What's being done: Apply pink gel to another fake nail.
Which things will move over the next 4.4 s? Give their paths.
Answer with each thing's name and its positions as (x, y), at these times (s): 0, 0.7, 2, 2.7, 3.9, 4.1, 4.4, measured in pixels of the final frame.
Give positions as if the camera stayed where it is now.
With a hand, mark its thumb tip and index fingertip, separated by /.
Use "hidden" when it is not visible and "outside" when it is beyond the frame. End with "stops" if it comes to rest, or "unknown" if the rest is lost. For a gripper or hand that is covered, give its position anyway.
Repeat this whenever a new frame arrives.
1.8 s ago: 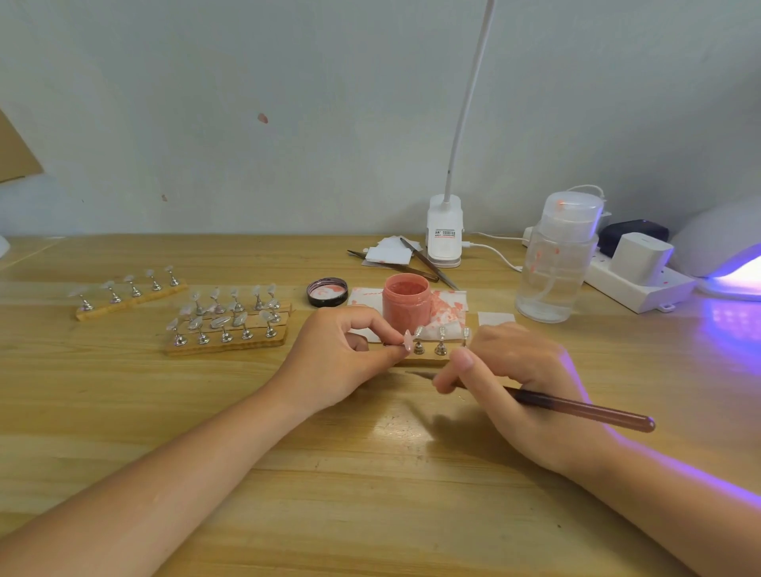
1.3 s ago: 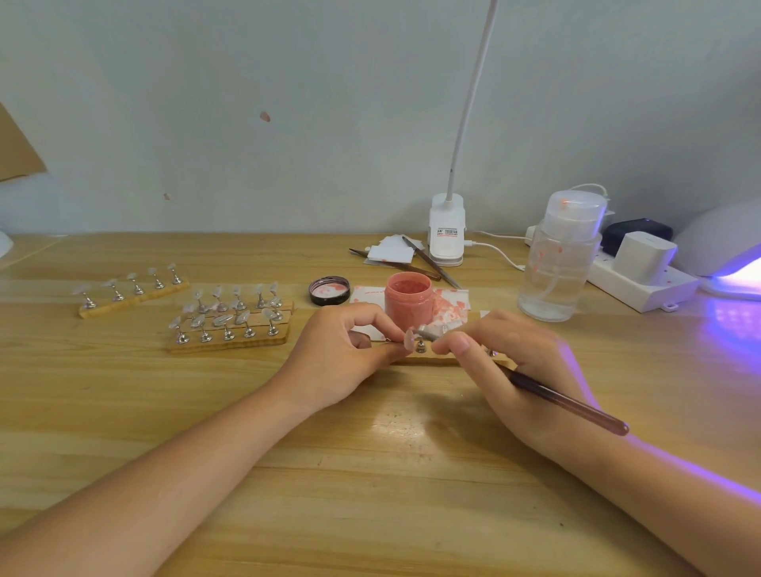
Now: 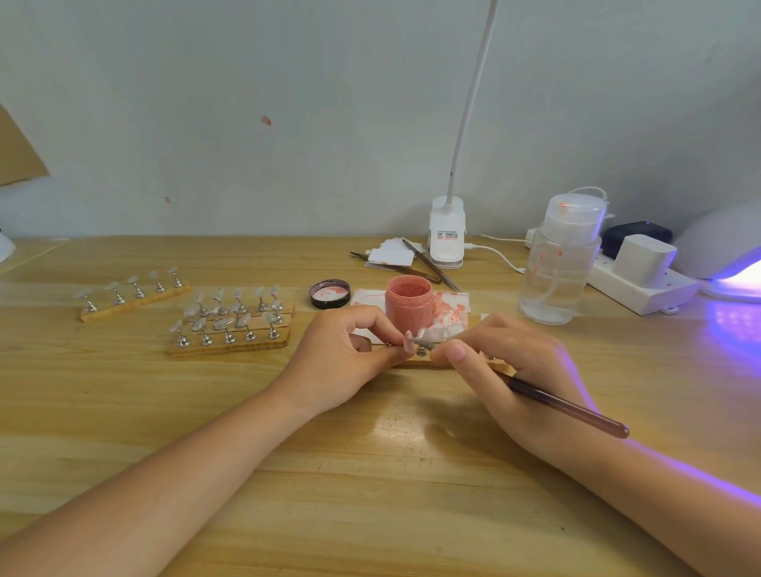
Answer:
brown-handled nail brush: (526, 388) (524, 386) (535, 391) (529, 396) (532, 401) (518, 400) (510, 390)
left hand: (415, 346)/(405, 350) (415, 343)/(404, 347) (411, 344)/(422, 334) stops
right hand: (448, 339)/(425, 356) (448, 340)/(427, 357) (461, 327)/(431, 355) (448, 340)/(429, 370) (449, 352)/(434, 367) (440, 361)/(426, 370) (439, 363)/(422, 352)

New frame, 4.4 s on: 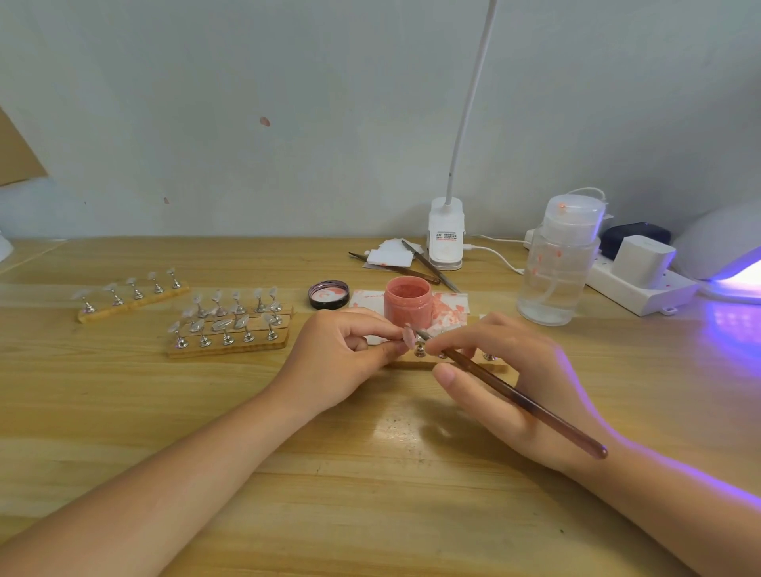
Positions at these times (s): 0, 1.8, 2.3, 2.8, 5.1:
brown-handled nail brush: (509, 391) hidden hidden (518, 384) (523, 379)
left hand: (410, 346)/(421, 332) (417, 343)/(406, 346) stops

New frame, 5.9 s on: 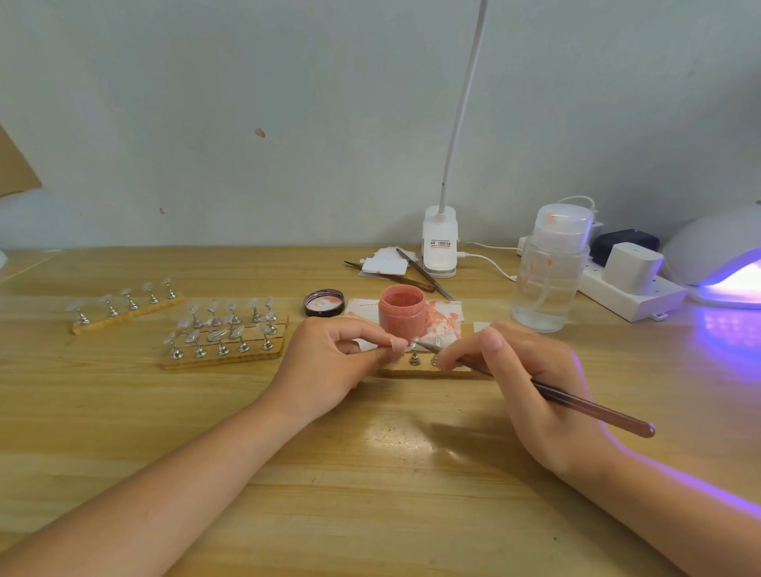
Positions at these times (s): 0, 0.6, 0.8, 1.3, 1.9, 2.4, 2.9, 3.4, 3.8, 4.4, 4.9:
brown-handled nail brush: (535, 387) (513, 389) (526, 391) (508, 387) (525, 396) (505, 391) (546, 379) (540, 373) (547, 367) (470, 372) (465, 381)
left hand: (407, 350)/(407, 347) (407, 348)/(412, 342) (407, 348)/(411, 343) (406, 349)/(414, 338) (405, 352)/(411, 342) (407, 355)/(414, 344) (401, 341)/(403, 338) (408, 356)/(406, 349) (414, 368)/(404, 350) (414, 378)/(401, 365) (417, 376)/(410, 349)
right hand: (487, 327)/(439, 362) (453, 339)/(416, 359) (477, 326)/(426, 366) (453, 336)/(415, 354) (470, 328)/(424, 367) (448, 339)/(415, 354) (506, 311)/(451, 334) (499, 309)/(445, 334) (507, 302)/(467, 299) (414, 373)/(424, 345) (410, 380)/(413, 353)

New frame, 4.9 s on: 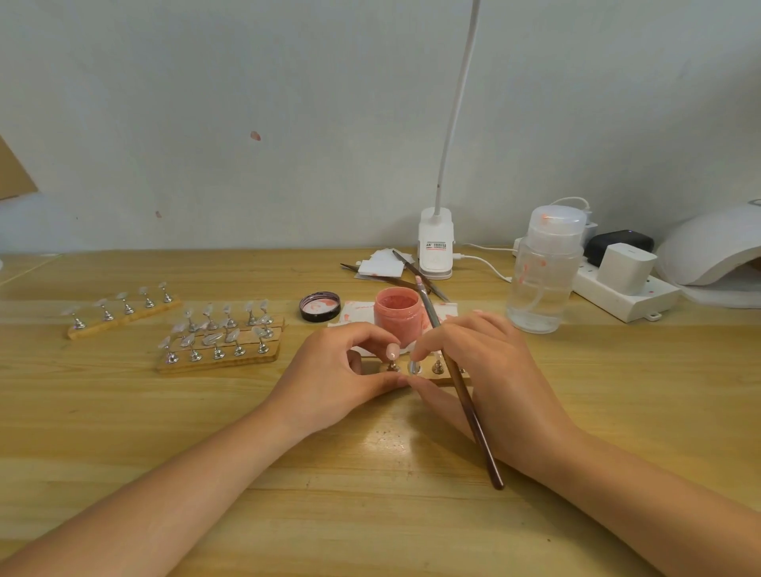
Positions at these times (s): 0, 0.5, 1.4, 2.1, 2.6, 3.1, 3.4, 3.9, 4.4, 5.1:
brown-handled nail brush: (459, 383) (483, 376) (542, 285) (412, 255) (464, 240) (502, 230) (536, 357) (535, 391) (525, 394) (523, 394)
fake nail on metal stand: (414, 365) (418, 351) (387, 328) (383, 320) (385, 322) (387, 323) (394, 329) (402, 339) stops
left hand: (411, 379)/(405, 352) (424, 367)/(422, 336) (390, 337)/(394, 327) (382, 330)/(387, 322) (385, 332)/(388, 326) (385, 332)/(389, 326) (390, 338)/(396, 328) (401, 349)/(411, 335) stops
right hand: (405, 382)/(407, 355) (418, 361)/(423, 336) (516, 239)/(452, 243) (363, 257)/(408, 278) (426, 215)/(439, 259) (468, 188)/(455, 233) (474, 299)/(447, 310) (476, 322)/(434, 346) (467, 327)/(428, 351) (464, 329)/(426, 350)

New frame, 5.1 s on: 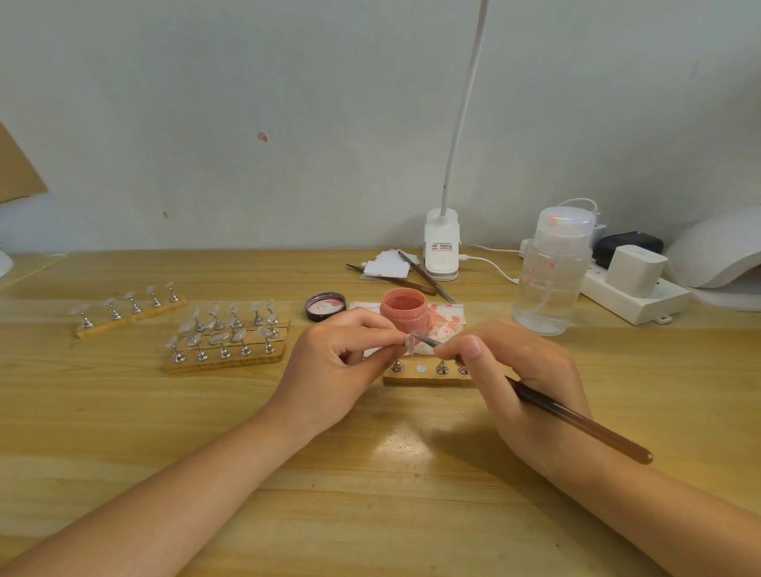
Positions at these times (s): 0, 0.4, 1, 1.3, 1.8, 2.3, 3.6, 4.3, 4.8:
brown-handled nail brush: (531, 396) (525, 397) (540, 401) (551, 404) (531, 400) (555, 384) (550, 400) (519, 403) (517, 403)
left hand: (408, 349)/(421, 332) (404, 347)/(418, 329) (403, 346)/(417, 328) (401, 345)/(416, 325) (407, 344)/(416, 324) (402, 342)/(412, 330) (398, 347)/(405, 337) stops
right hand: (472, 330)/(433, 352) (464, 333)/(432, 354) (474, 331)/(434, 359) (481, 330)/(438, 366) (468, 329)/(431, 351) (501, 320)/(454, 346) (483, 332)/(437, 369) (450, 343)/(426, 364) (451, 338)/(422, 374)

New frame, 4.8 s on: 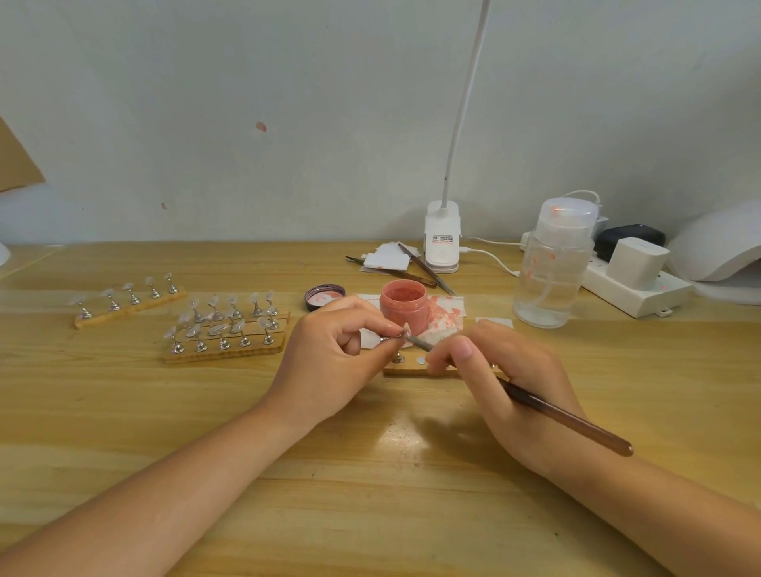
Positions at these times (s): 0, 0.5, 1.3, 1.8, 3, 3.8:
right hand: (453, 328)/(423, 364) (473, 322)/(429, 362) (456, 329)/(425, 365) (469, 321)/(430, 356) (473, 324)/(430, 378) (457, 325)/(421, 355)

